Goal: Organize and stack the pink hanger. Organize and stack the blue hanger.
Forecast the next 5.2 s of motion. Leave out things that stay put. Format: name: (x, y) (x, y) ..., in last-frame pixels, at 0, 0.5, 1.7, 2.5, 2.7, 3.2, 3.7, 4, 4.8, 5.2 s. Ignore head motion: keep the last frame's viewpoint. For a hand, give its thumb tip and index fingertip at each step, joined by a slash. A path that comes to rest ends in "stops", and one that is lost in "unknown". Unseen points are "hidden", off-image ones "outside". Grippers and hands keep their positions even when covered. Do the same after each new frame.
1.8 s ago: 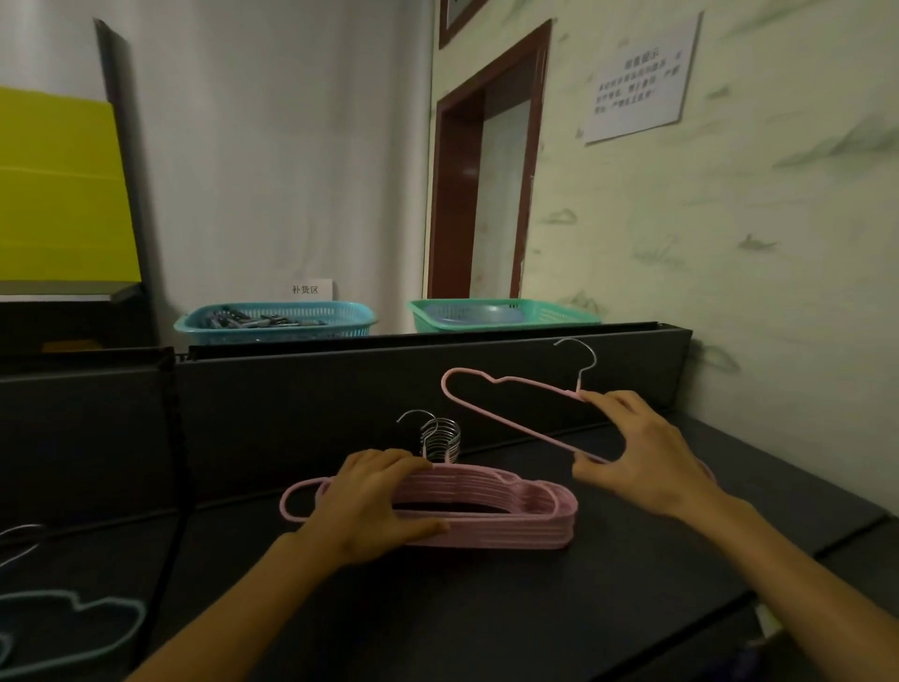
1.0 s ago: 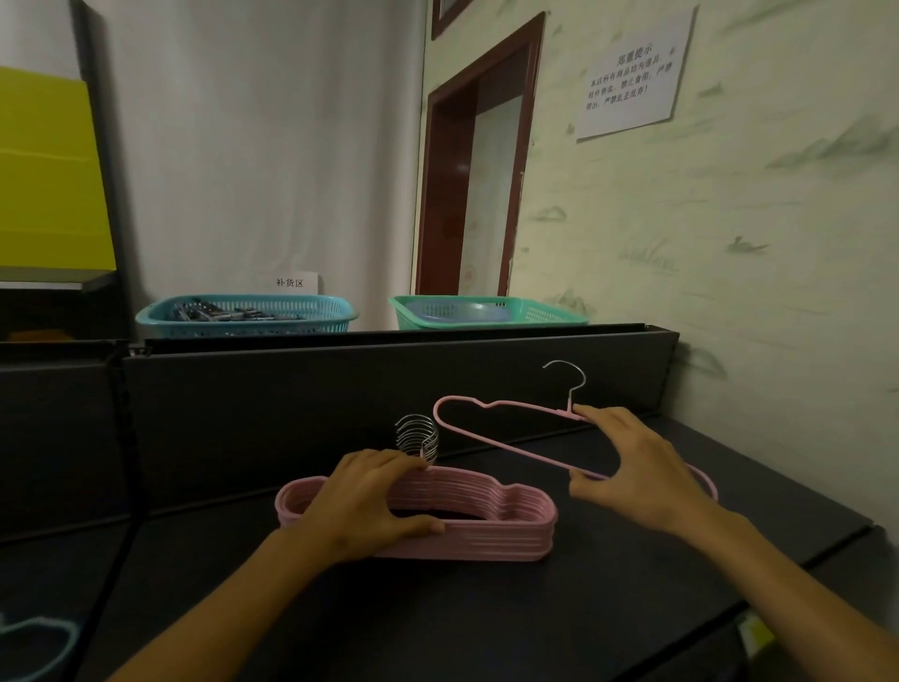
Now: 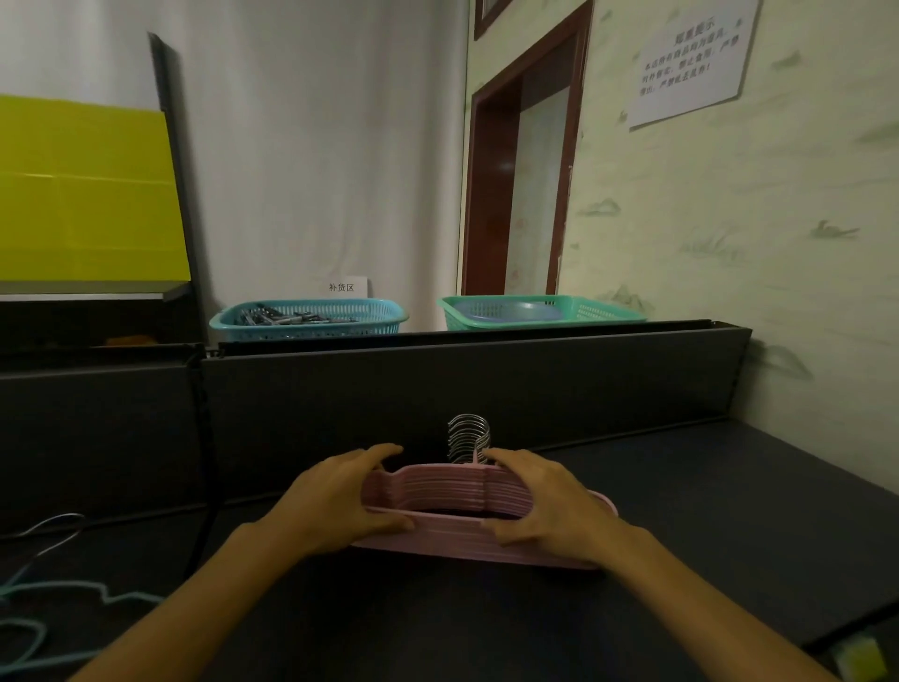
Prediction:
left hand: (419, 524)/(406, 439) (426, 525)/(421, 464) (416, 513)/(411, 455) outside unknown
right hand: (479, 522)/(479, 442) (526, 536)/(527, 479) (506, 521)/(499, 442) outside outside outside outside outside unknown

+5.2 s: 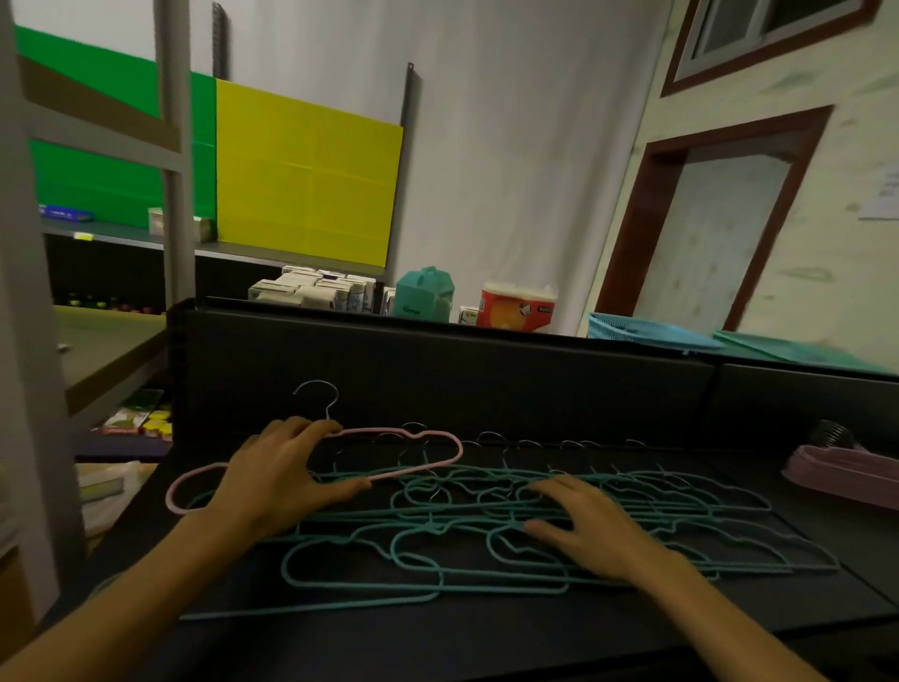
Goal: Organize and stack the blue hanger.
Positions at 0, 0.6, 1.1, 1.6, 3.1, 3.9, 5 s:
pink hanger: (320, 463) (304, 424) (397, 414) (628, 452) (858, 457) outside (873, 466)
blue hanger: hidden (429, 493) (523, 508) (715, 573) (859, 578) (824, 564) (824, 564)
left hand: (368, 483)/(342, 417) (353, 440)/(323, 381) (439, 442)/(412, 388) (676, 492)/(629, 423) outside/(862, 431) outside/(891, 444) (857, 480)/(832, 454)
right hand: (519, 523)/(523, 481) (429, 514)/(428, 453) (522, 530)/(527, 449) (762, 615)/(753, 521) outside outside outside/(894, 468)

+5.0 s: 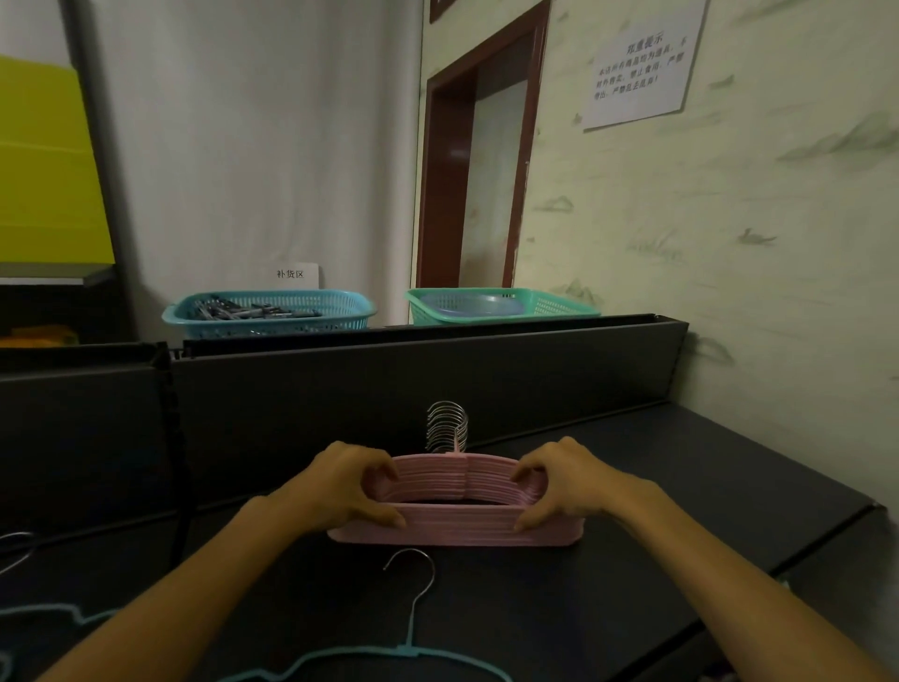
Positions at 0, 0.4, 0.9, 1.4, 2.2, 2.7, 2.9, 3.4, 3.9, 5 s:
left hand: (403, 520)/(403, 470) (404, 518)/(403, 469) (409, 519)/(409, 456) (165, 655)/(157, 554) unknown
right hand: (511, 523)/(506, 468) (509, 523)/(507, 471) (510, 527)/(494, 452) (303, 552)/(301, 450) outside outside outside unknown

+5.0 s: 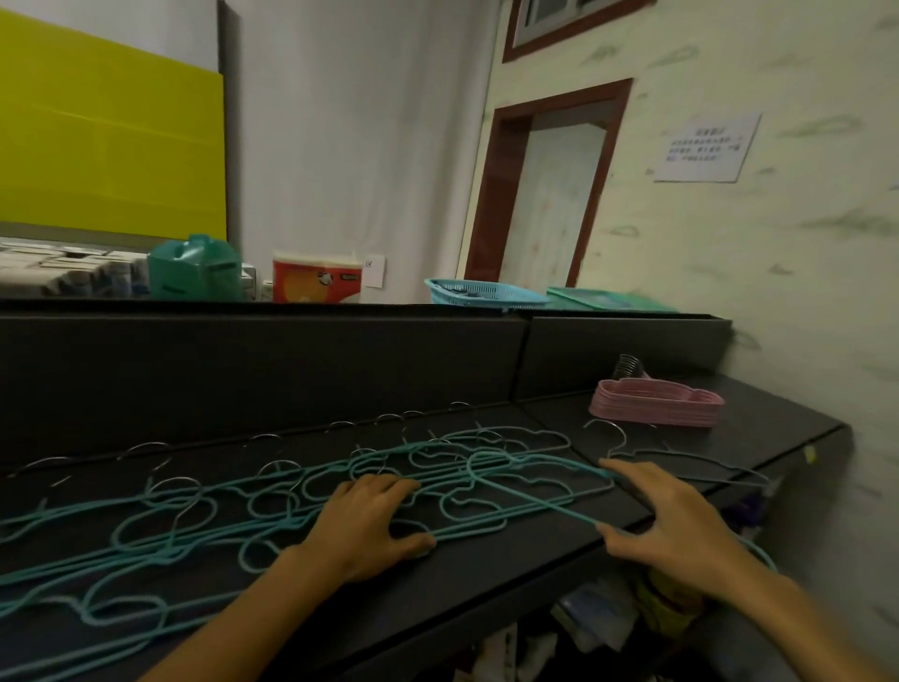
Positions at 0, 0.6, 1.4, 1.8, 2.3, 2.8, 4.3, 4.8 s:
blue hanger: (611, 502) (648, 497) (595, 464) (625, 469) (825, 483) (891, 502) (675, 468) (667, 469)
blue hanger: hidden (469, 492) (427, 460) (468, 442) (649, 463) (700, 456) (680, 459) hidden
left hand: (435, 542)/(421, 471) (507, 501)/(482, 460) (472, 477)/(450, 427) (512, 465)/(503, 415) (705, 490)/(672, 444) (756, 485)/(716, 446) (680, 469)/(651, 417) (679, 469)/(650, 436)
right hand: (597, 533)/(591, 457) (652, 528)/(643, 466) (591, 487)/(585, 427) (616, 487)/(622, 429) (836, 507)/(835, 448) outside/(898, 467) (702, 477)/(685, 433) (705, 477)/(686, 439)

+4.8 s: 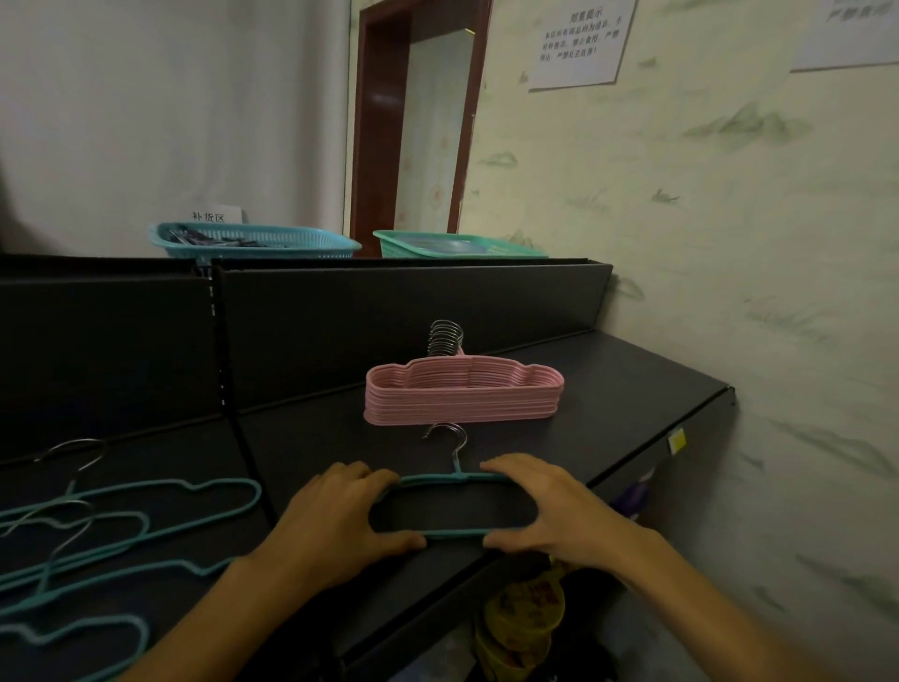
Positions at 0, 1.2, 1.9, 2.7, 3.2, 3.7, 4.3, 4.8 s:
blue hanger: hidden hidden hidden outside outside outside outside (430, 532)
blue hanger: hidden hidden hidden outside outside outside (85, 597) (199, 525)
left hand: (429, 533)/(410, 464) (437, 533)/(409, 480) (430, 539)/(414, 469) outside outside outside outside (158, 674)/(158, 509)
right hand: (481, 537)/(475, 459) (520, 534)/(520, 478) (515, 536)/(513, 465) outside/(203, 579) outside/(10, 591) outside outside/(238, 569) (429, 599)/(431, 451)

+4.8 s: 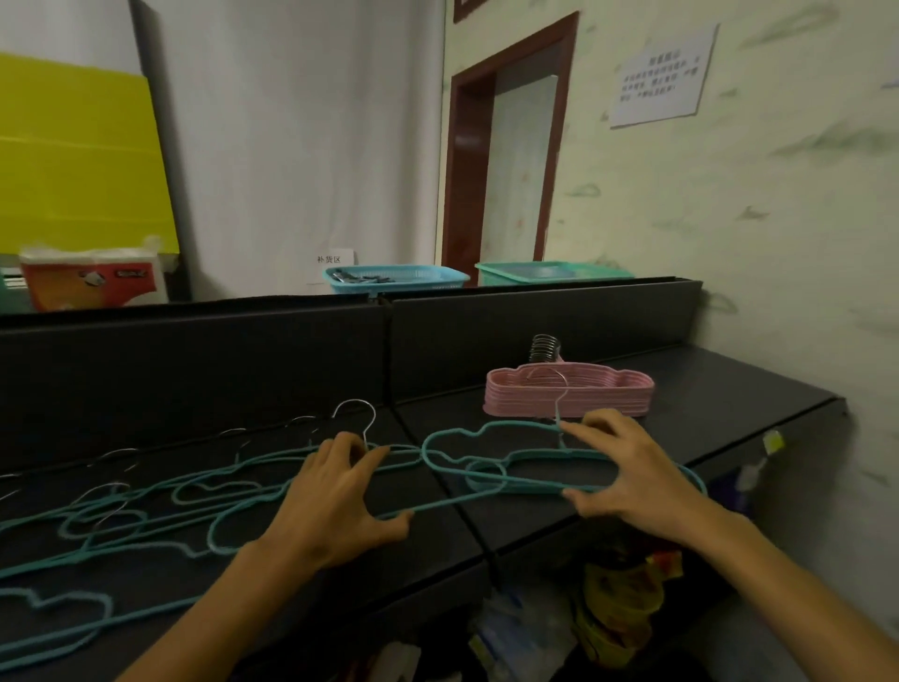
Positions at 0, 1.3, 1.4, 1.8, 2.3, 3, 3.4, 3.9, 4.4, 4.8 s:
blue hanger: (562, 460) (772, 457) (763, 456) (675, 465) (576, 466) stops
blue hanger: (365, 487) (516, 477) (516, 478) (529, 483) hidden hidden hidden hidden hidden hidden
left hand: (414, 519)/(390, 442) (623, 487)/(593, 432) (622, 488)/(592, 434) (590, 487)/(553, 430) (558, 486)/(533, 432) (544, 488)/(523, 452) (537, 490)/(521, 451) (536, 485)/(520, 447) (538, 487)/(510, 439) (413, 521)/(371, 486)
right hand: (565, 498)/(556, 414) (787, 489)/(759, 426) (779, 487)/(750, 426) (690, 489)/(663, 431) (587, 483)/(572, 433) (629, 489)/(621, 452) (631, 489)/(617, 449) (629, 492)/(615, 445) (627, 487)/(607, 432) (500, 483)/(482, 426)

